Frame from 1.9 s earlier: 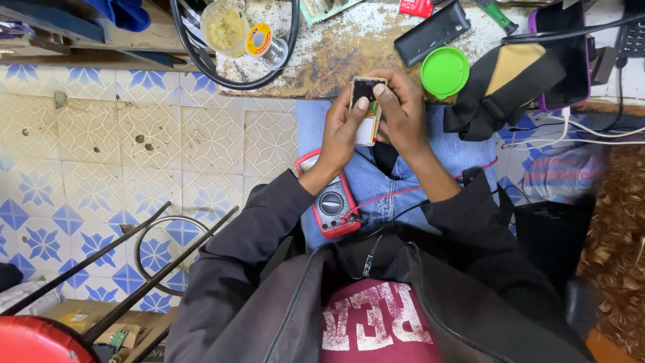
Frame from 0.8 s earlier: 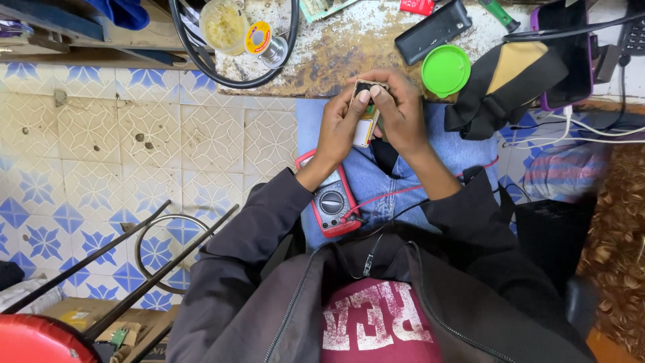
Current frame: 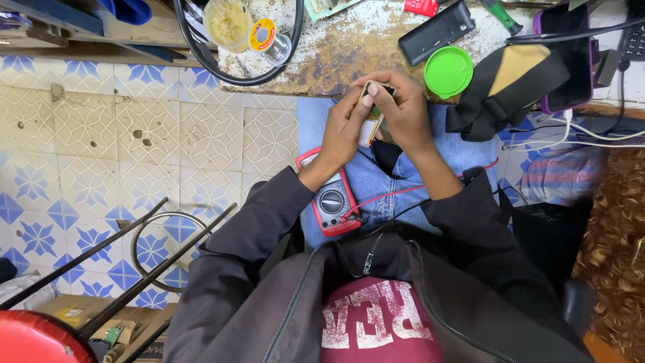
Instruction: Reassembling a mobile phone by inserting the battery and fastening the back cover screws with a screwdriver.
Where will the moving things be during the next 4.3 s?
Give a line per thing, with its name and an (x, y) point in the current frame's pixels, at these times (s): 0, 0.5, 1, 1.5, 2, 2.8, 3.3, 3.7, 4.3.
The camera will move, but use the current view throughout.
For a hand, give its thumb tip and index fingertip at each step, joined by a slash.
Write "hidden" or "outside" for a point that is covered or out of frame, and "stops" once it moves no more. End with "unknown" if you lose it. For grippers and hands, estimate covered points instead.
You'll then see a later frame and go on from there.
gold mobile phone body: (373, 114) (374, 116) (365, 109) (364, 108) (367, 107) (343, 86) (370, 104) (354, 90) (353, 90)
left hand: (368, 96)/(383, 91) (368, 100)/(381, 86) (360, 91)/(374, 85) (361, 90)/(373, 83) (364, 94)/(376, 85) (336, 75)/(345, 57) (366, 93)/(380, 65) (364, 101)/(351, 45) (370, 106)/(342, 40)
right hand: (371, 83)/(359, 75) (372, 83)/(363, 83) (371, 86)/(360, 72) (371, 86)/(360, 74) (375, 84)/(365, 70) (347, 119)/(355, 91) (386, 79)/(387, 74) (391, 79)/(391, 59) (381, 85)/(379, 64)

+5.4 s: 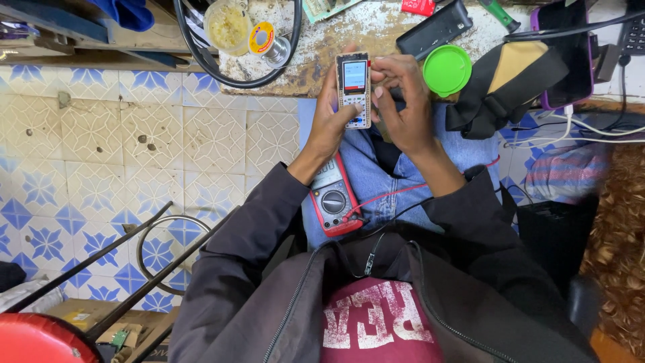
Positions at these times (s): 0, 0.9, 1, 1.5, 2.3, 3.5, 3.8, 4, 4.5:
gold mobile phone body: (353, 91) (359, 94) (359, 93) (361, 95) (364, 97) (356, 94) (353, 92) stops
left hand: (366, 106)/(352, 45) (362, 94)/(357, 51) (361, 94)/(357, 51) (366, 96)/(360, 53) (368, 96)/(365, 56) (357, 92)/(352, 55) (354, 90)/(349, 54) (353, 90)/(347, 53) (351, 87)/(350, 62)
right hand: (378, 85)/(376, 64) (376, 82)/(376, 61) (377, 82)/(375, 61) (378, 80)/(380, 70) (381, 78)/(383, 80) (368, 92)/(369, 90) (367, 93)/(368, 92) (367, 95)/(367, 93) (366, 102)/(365, 99)

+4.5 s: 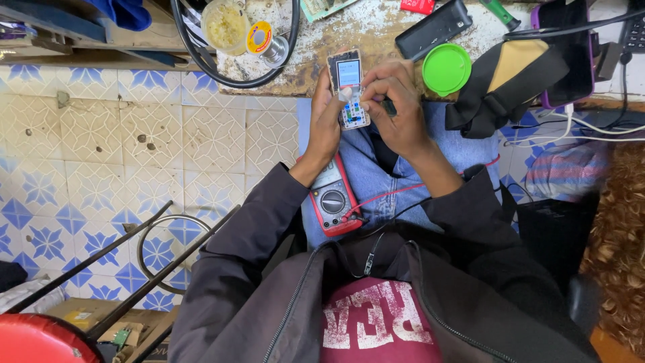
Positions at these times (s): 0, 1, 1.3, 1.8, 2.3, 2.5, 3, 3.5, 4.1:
left hand: (349, 86)/(349, 60) (346, 89)/(342, 51) (340, 85)/(337, 52) (338, 85)/(334, 47) (335, 81)/(346, 50) (344, 85)/(347, 49) (349, 95)/(348, 48) stops
right hand: (364, 101)/(364, 98) (398, 65)/(400, 66) (387, 61)/(388, 63) (391, 59)/(386, 44) (359, 89)/(361, 67) (358, 90)/(361, 66) (369, 87)/(369, 56) stops

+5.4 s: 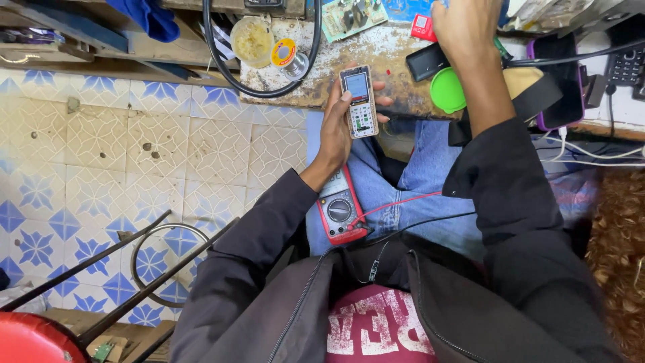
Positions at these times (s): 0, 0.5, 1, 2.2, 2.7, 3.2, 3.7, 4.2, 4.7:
left hand: (348, 94)/(353, 64) (350, 94)/(355, 64) (349, 92)/(354, 63) (335, 89)/(346, 61) (338, 90)/(348, 61) (355, 94)/(351, 62) (357, 95)/(361, 69) (364, 96)/(372, 73) (358, 94)/(370, 73)

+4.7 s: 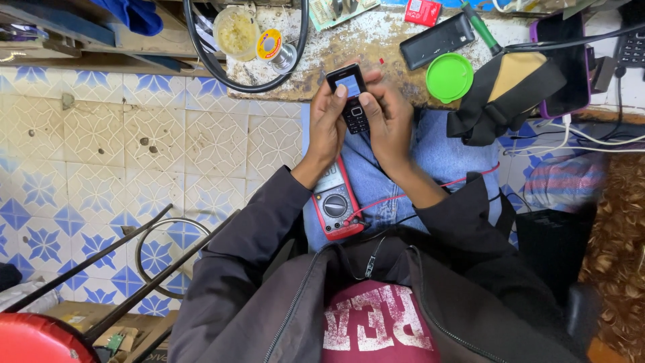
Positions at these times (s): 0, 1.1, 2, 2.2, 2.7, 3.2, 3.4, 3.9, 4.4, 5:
gold mobile phone body: (351, 99) (353, 115) (345, 104) (346, 102) (319, 94) (315, 95) (314, 94) (317, 94) (321, 96) (323, 96)
black phone back cover: (437, 40) (437, 40) (437, 40) (437, 40) (437, 40) (435, 39) (418, 45) (389, 59) stops
left hand: (343, 89)/(357, 65) (343, 99)/(355, 76) (346, 91)/(350, 79) (353, 96)/(375, 82) (317, 81)/(336, 79) (319, 80)/(336, 81) (318, 79)/(335, 82) (316, 78)/(339, 81) (319, 79)/(341, 85) (320, 78)/(339, 86)
right hand: (364, 95)/(361, 99) (365, 93)/(352, 90) (352, 112)/(338, 108) (357, 106)/(340, 106) (353, 99)/(376, 97) (397, 69)/(406, 60) (385, 78)/(387, 66) (421, 54)/(415, 43) (474, 36)/(478, 19) (478, 35)/(478, 29)

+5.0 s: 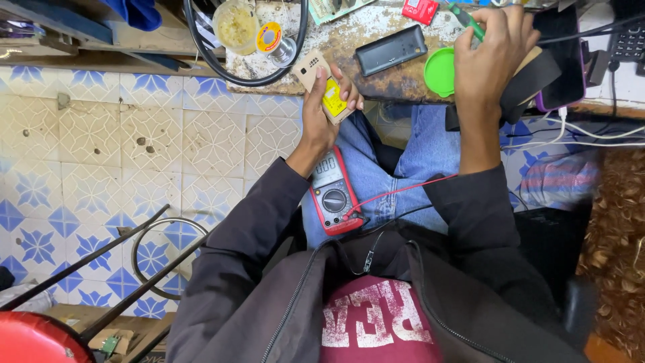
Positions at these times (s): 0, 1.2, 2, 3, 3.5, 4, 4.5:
green and black screwdriver: (470, 22) (423, 54) (393, 99) (380, 119) stops
left hand: (321, 68)/(340, 77) (318, 68)/(342, 77) (303, 68)/(336, 66) (294, 68)/(331, 73) stops
right hand: (477, 28)/(477, 21) (429, 47)/(431, 49) (405, 93)/(411, 89) (391, 117)/(395, 112) stops

